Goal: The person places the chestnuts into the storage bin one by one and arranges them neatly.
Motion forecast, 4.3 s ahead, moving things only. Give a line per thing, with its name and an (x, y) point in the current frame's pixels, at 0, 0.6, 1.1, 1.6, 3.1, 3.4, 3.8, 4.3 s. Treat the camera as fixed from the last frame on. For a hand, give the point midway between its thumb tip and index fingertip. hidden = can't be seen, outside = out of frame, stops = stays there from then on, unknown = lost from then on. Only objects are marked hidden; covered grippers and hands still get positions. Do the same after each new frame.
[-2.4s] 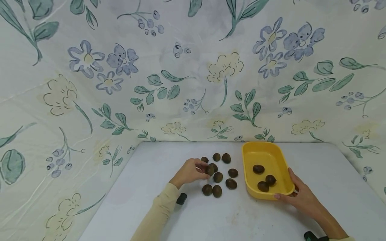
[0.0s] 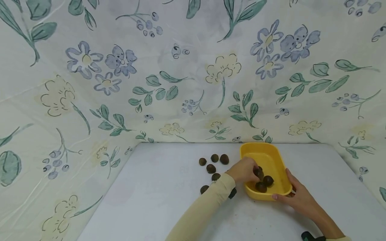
brown chestnut: (258, 172) (259, 175) (261, 179) stops
left hand: (248, 177) (247, 178) (248, 181) (250, 177) (197, 188) (197, 190) (196, 190) (196, 185)

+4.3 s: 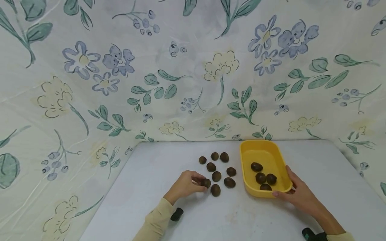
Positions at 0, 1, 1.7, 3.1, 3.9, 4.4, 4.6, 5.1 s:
brown chestnut: (206, 183) (225, 164) (243, 158) (265, 168) (268, 169) (270, 169) (270, 171) (269, 173)
left hand: (197, 184) (216, 165) (233, 159) (255, 168) (258, 169) (258, 171) (258, 172) (258, 175)

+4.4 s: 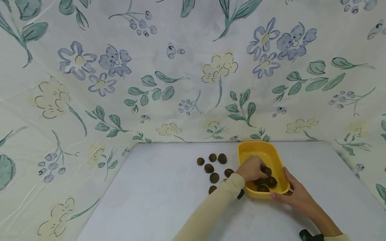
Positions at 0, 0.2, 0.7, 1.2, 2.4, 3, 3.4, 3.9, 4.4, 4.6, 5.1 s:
left hand: (256, 173) (256, 174) (255, 177) (252, 168) (200, 161) (199, 166) (199, 167) (200, 168) (200, 168) (200, 168) (200, 164)

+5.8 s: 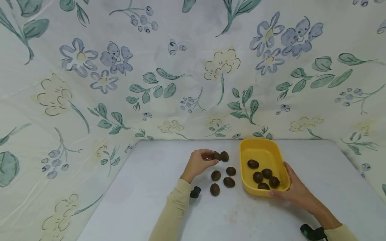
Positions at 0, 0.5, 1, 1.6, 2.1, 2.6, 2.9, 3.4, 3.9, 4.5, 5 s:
brown chestnut: (215, 156) (225, 154) (237, 150) (250, 160) (253, 164) (256, 168) (257, 168) (256, 170) stops
left hand: (207, 157) (214, 154) (226, 150) (239, 159) (243, 164) (245, 166) (245, 166) (246, 168) (246, 169) (241, 160) (209, 152)

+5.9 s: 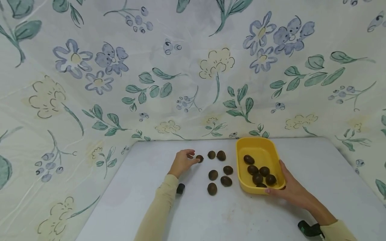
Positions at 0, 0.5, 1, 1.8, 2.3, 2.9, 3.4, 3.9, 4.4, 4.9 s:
brown chestnut: (200, 159) (199, 158) (200, 158) (205, 154) (216, 151) (231, 151) (241, 158) (247, 162) (248, 169) (248, 171)
left hand: (188, 155) (191, 157) (191, 158) (196, 154) (207, 151) (222, 151) (231, 158) (236, 164) (239, 171) (241, 175)

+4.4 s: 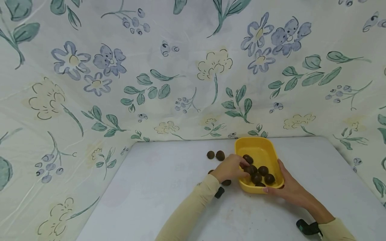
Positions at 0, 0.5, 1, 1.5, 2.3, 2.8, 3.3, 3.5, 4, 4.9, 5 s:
brown chestnut: (247, 169) (247, 171) (248, 172) (249, 174) (248, 178) stops
brown chestnut: (210, 173) (210, 173) (210, 173) (210, 173) (210, 173) (210, 173) (210, 173) (211, 175) (212, 174) (220, 161) (222, 160)
left hand: (238, 171) (239, 175) (238, 175) (239, 178) (229, 163) (206, 165) (203, 173) (204, 174) (203, 174) (211, 161) (213, 160)

